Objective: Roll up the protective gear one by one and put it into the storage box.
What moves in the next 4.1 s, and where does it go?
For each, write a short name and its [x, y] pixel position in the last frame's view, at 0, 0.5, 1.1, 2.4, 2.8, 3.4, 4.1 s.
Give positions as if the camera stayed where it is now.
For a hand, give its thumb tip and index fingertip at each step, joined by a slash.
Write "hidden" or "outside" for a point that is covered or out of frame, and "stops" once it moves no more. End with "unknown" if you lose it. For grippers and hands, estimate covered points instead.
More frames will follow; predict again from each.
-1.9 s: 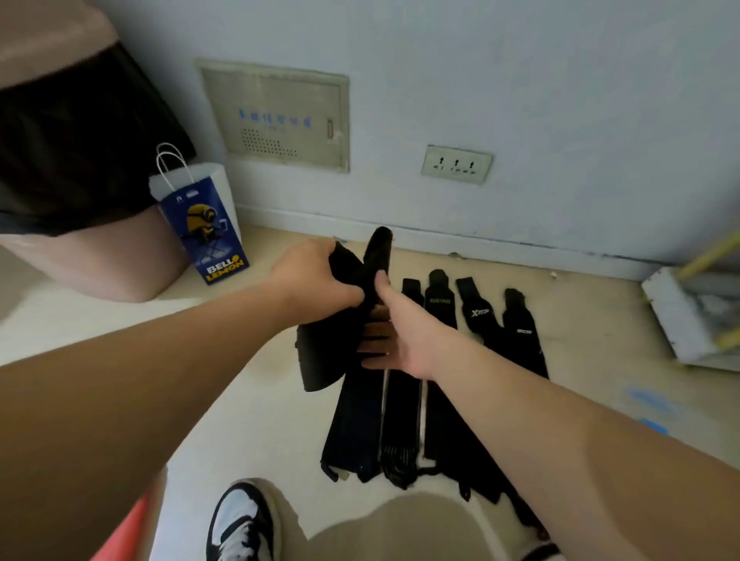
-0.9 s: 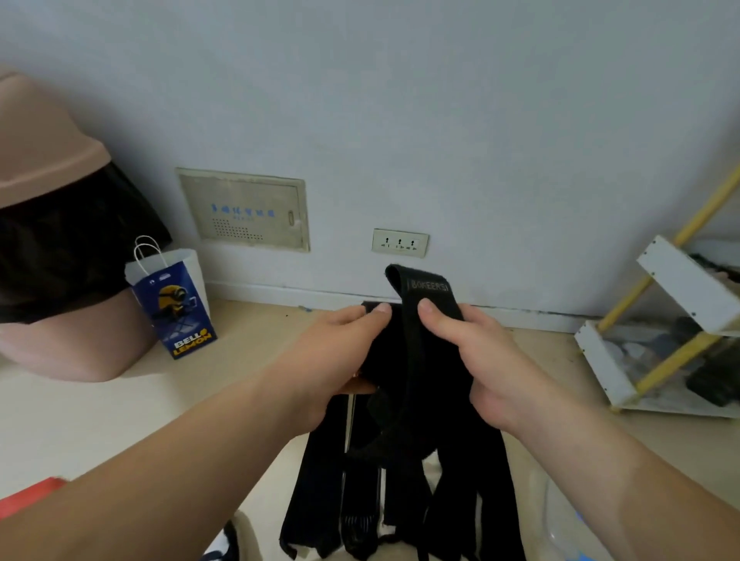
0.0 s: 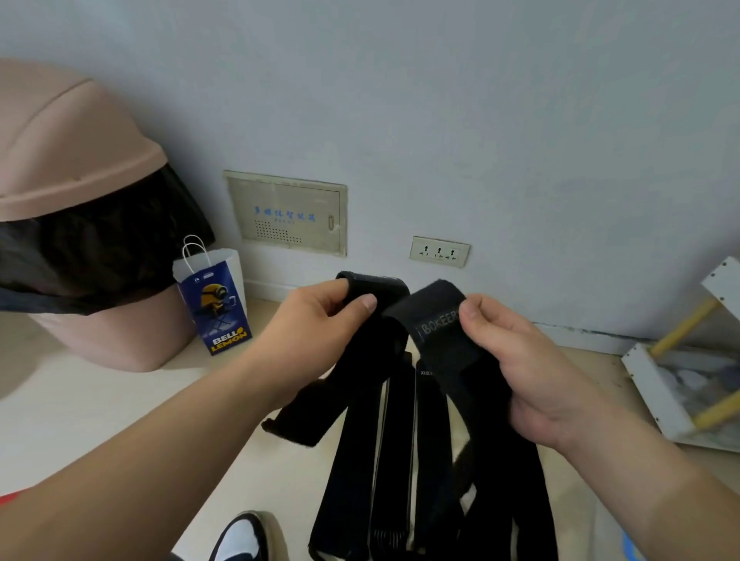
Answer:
black BOKEERSI wrist wraps: [422, 347] [404, 396] [399, 391] [442, 347] [441, 355] [441, 363] [438, 362]
left hand: [369, 303]/[383, 306] [383, 297]/[392, 319] [333, 281]/[338, 297] [420, 314]/[430, 323] [443, 330]/[437, 333] [429, 336]/[444, 340] [410, 330]/[441, 323]
right hand: [457, 304]/[443, 326] [427, 401]/[409, 382] [426, 359]/[423, 369] [455, 318]/[451, 282] [461, 311]/[457, 293] [456, 322]/[455, 304] [453, 324]/[455, 301]

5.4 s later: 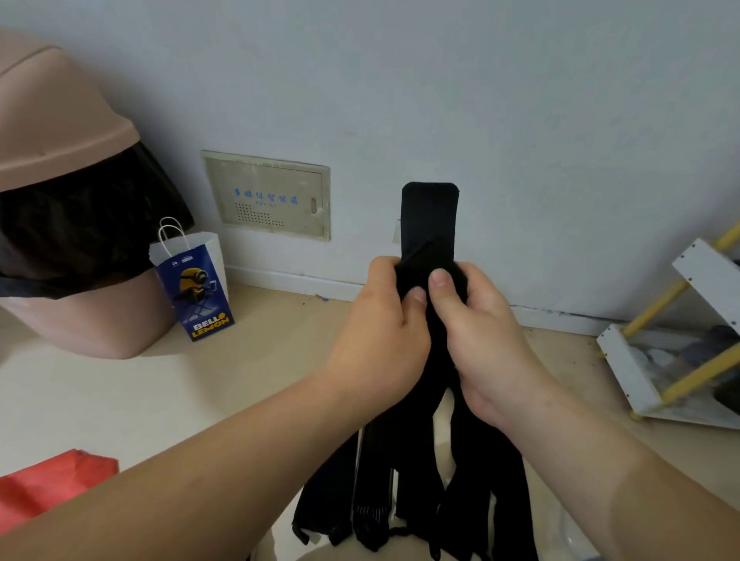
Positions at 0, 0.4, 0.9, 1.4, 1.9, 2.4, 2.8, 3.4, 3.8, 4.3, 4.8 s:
black BOKEERSI wrist wraps: [430, 312] [518, 334] [484, 366] [389, 320] [435, 330] [385, 322] [426, 338] [412, 318] [419, 324] [428, 328] [425, 350]
left hand: [418, 282]/[421, 273] [510, 349]/[512, 307] [491, 331]/[489, 319] [372, 266]/[380, 275] [428, 328]/[439, 325] [370, 285]/[385, 291] [395, 281]/[415, 315] [383, 301]/[414, 288] [404, 304]/[423, 287] [397, 295]/[426, 302] [398, 300]/[427, 284]
right hand: [433, 270]/[416, 268] [566, 282]/[541, 271] [516, 291]/[468, 303] [400, 321]/[387, 318] [454, 277]/[432, 280] [398, 326]/[387, 329] [434, 287]/[415, 295] [477, 275]/[437, 328] [439, 291]/[419, 290] [441, 294]/[429, 283] [435, 305]/[423, 284]

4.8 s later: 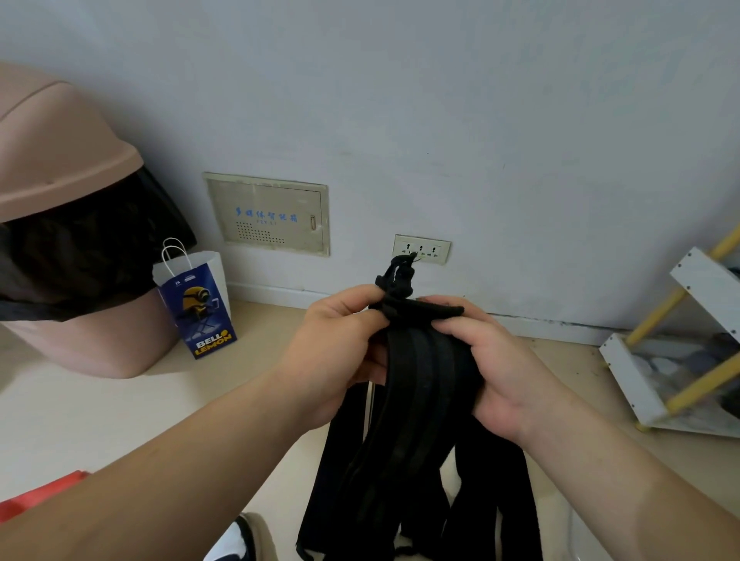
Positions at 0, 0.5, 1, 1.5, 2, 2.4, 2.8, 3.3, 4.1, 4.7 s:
black BOKEERSI wrist wraps: [421, 370] [428, 370] [419, 376] [407, 371] [407, 359] [424, 357] [416, 359] [413, 358] [407, 364] [410, 364]
left hand: [394, 321]/[421, 305] [386, 327]/[432, 312] [408, 308]/[426, 303] [393, 314]/[381, 271] [396, 321]/[399, 288] [402, 327]/[421, 314] [402, 312]/[409, 293] [379, 308]/[388, 318] [386, 324]/[376, 323] [390, 333]/[409, 316]
right hand: [430, 324]/[417, 305] [436, 320]/[415, 312] [431, 320]/[424, 303] [397, 345]/[410, 303] [420, 324]/[403, 312] [431, 321]/[419, 310] [423, 321]/[415, 296] [426, 312]/[415, 289] [410, 326]/[400, 309] [411, 326]/[410, 313]

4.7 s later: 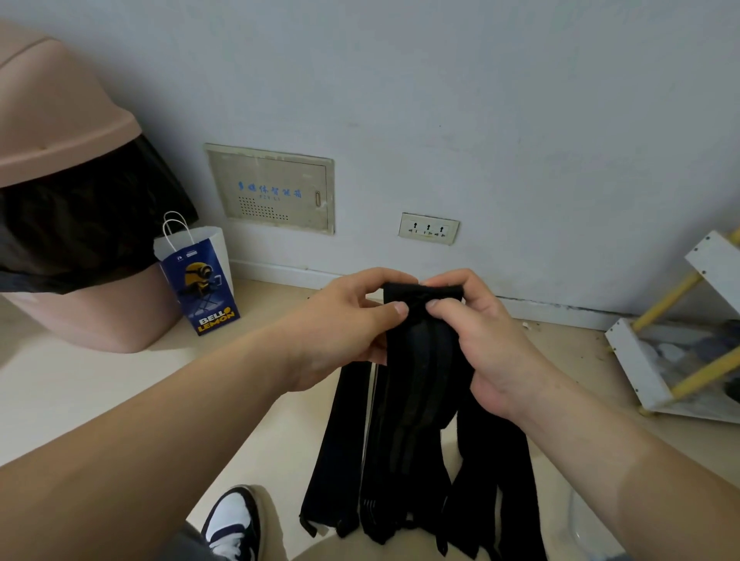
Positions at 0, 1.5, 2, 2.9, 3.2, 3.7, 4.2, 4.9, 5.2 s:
black BOKEERSI wrist wraps: [422, 341] [414, 325] [423, 331] [417, 335] [427, 324] [423, 330] [424, 335] [412, 326] [400, 327]
left hand: [402, 308]/[422, 292] [398, 291]/[406, 283] [410, 303]/[428, 275] [425, 318]/[433, 283] [430, 332]/[423, 283] [414, 273]/[413, 288] [425, 293]/[414, 297] [413, 277]/[426, 291] [415, 276]/[406, 294]
right hand: [423, 302]/[423, 288] [424, 304]/[425, 267] [446, 270]/[418, 284] [440, 266]/[399, 297] [432, 295]/[425, 288] [421, 310]/[419, 275] [450, 280]/[417, 269] [420, 306]/[417, 287] [408, 338]/[408, 282]

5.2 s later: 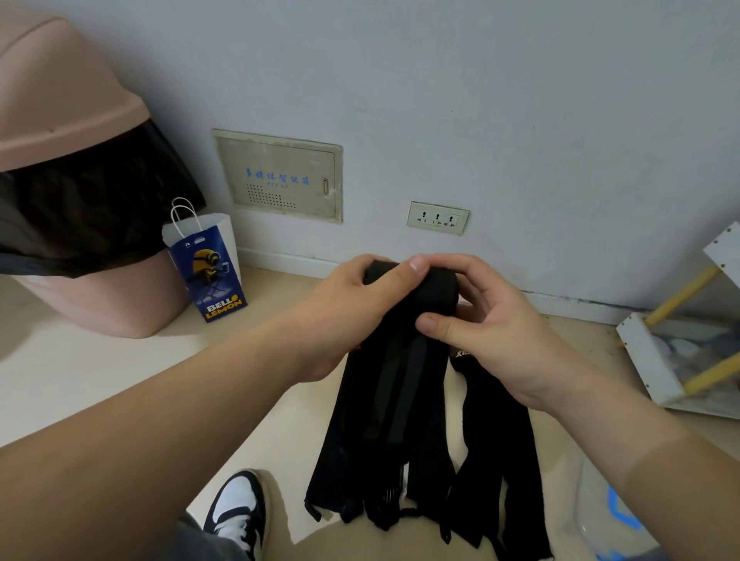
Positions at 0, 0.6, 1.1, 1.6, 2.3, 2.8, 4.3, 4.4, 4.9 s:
black BOKEERSI wrist wraps: [409, 312] [421, 307] [418, 309] [426, 299] [440, 303] [432, 302] [444, 276] [444, 273] [437, 282]
left hand: [426, 260]/[415, 280] [441, 277]/[417, 268] [439, 280]/[425, 269] [446, 325]/[424, 268] [404, 221]/[414, 246] [426, 254]/[444, 294] [422, 294]/[419, 303] [426, 304]/[431, 296] [412, 282]/[412, 290]
right hand: [417, 323]/[418, 267] [445, 278]/[411, 290] [431, 318]/[425, 255] [444, 281]/[419, 280] [420, 286]/[425, 266] [420, 318]/[435, 262] [446, 263]/[453, 262] [442, 270]/[458, 260] [431, 285]/[448, 276]

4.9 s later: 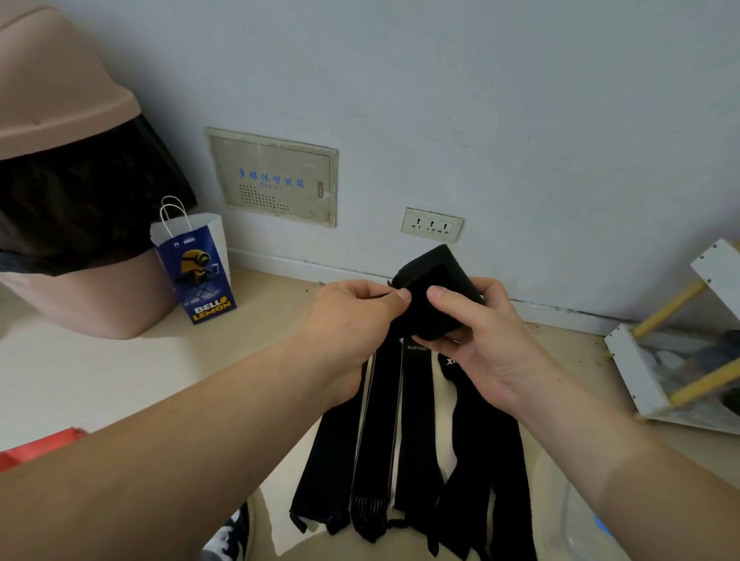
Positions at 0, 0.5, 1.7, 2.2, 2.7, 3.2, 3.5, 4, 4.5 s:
black BOKEERSI wrist wraps: [434, 293] [439, 294] [442, 306] [429, 361] [370, 430] [297, 414] [278, 402] stops
left hand: [407, 292]/[407, 300] [399, 301]/[421, 284] [361, 298]/[374, 286] [441, 359]/[429, 350] [395, 441]/[367, 414] [314, 425]/[286, 403] [285, 416]/[271, 389] [331, 436]/[334, 433] [309, 471]/[299, 474]
right hand: [426, 296]/[444, 286] [439, 280]/[426, 288] [450, 300]/[438, 294] [425, 350]/[441, 339] [422, 413]/[420, 428] [334, 416]/[329, 424] [336, 428]/[332, 432] [344, 475]/[346, 472] [356, 470]/[354, 470]

